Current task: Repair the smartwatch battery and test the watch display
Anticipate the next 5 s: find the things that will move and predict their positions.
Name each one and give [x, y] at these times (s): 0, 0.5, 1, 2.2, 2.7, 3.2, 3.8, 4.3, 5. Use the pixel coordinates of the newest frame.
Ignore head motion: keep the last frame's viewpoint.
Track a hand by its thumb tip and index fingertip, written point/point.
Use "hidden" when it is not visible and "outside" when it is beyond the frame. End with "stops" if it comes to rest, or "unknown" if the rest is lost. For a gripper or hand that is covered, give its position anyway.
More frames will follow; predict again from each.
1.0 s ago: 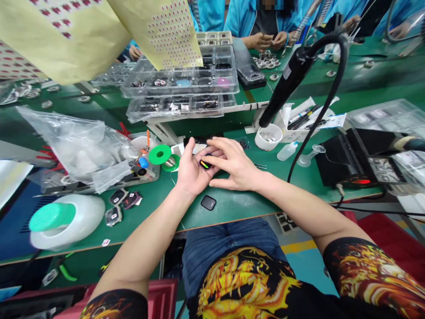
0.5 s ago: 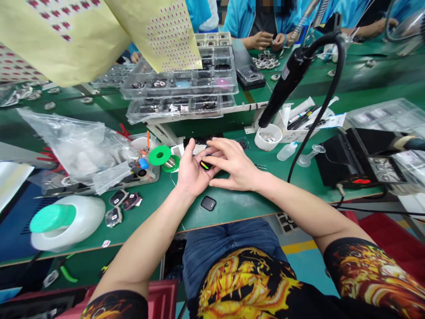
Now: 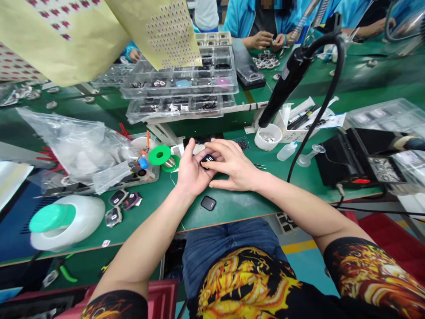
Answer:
left hand: [194, 138]/[215, 144] [194, 138]/[216, 144] [192, 137]/[217, 144] [192, 138]/[215, 143] [192, 138]/[217, 143] [192, 138]/[217, 143] [199, 140]/[220, 147] [208, 146]/[219, 151] [204, 144]/[207, 151]
right hand: [208, 184]/[202, 166] [208, 184]/[203, 165] [208, 180]/[206, 164] [208, 184]/[205, 167] [208, 179]/[206, 164] [209, 176]/[207, 161] [208, 173]/[210, 156] [215, 169]/[207, 158] [208, 174]/[208, 164]

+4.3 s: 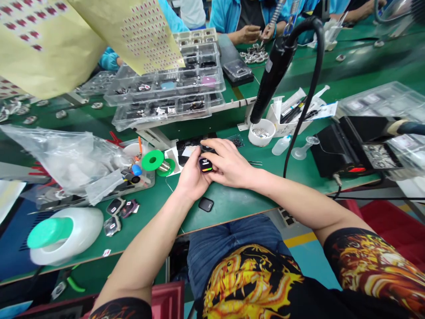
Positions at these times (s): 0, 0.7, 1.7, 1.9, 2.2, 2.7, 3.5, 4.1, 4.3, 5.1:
dark purple smartwatch: [206, 165] [199, 162] [199, 162] [199, 162] [199, 161] [199, 162] [196, 162] [194, 162] stops
left hand: [200, 147]/[212, 151] [195, 145]/[200, 152] [197, 144]/[199, 151] [196, 144]/[199, 151] [196, 143]/[201, 151] [195, 145]/[204, 154] [192, 145]/[203, 152] [189, 145]/[204, 154] [189, 144]/[205, 154] [188, 140]/[199, 153]
right hand: [209, 170]/[200, 159] [202, 176]/[201, 165] [202, 176]/[200, 163] [202, 176]/[201, 165] [203, 177]/[201, 167] [201, 180]/[199, 169] [201, 176]/[200, 163] [201, 179]/[194, 162] [202, 178]/[198, 162] [217, 152]/[211, 150]

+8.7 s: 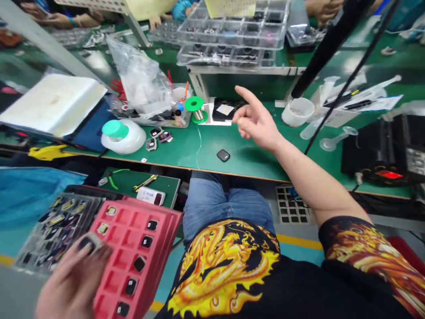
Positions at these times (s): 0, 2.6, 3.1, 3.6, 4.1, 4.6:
silver-cased smartwatch: [88, 245] [207, 152] stops
left hand: [106, 230]/[108, 224] [97, 280]/[94, 292] [98, 282]/[91, 291] unknown

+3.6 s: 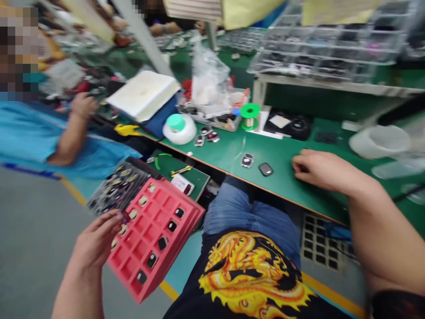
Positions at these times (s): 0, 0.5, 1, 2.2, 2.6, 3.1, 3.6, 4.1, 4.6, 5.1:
dark purple smartwatch: hidden [271, 158] [276, 159] [319, 133] stops
clear screen protector film: hidden hidden [296, 151] [338, 128] [319, 133] [319, 134] [317, 135] [317, 134] stops
right hand: [301, 176]/[304, 177] [298, 157]/[297, 154] [297, 151]/[302, 148] [344, 121]/[342, 125] [328, 132]/[326, 133] [328, 132]/[325, 134] [327, 134]/[324, 134] [327, 132]/[329, 126] [326, 129]/[330, 128] [323, 126]/[327, 131]

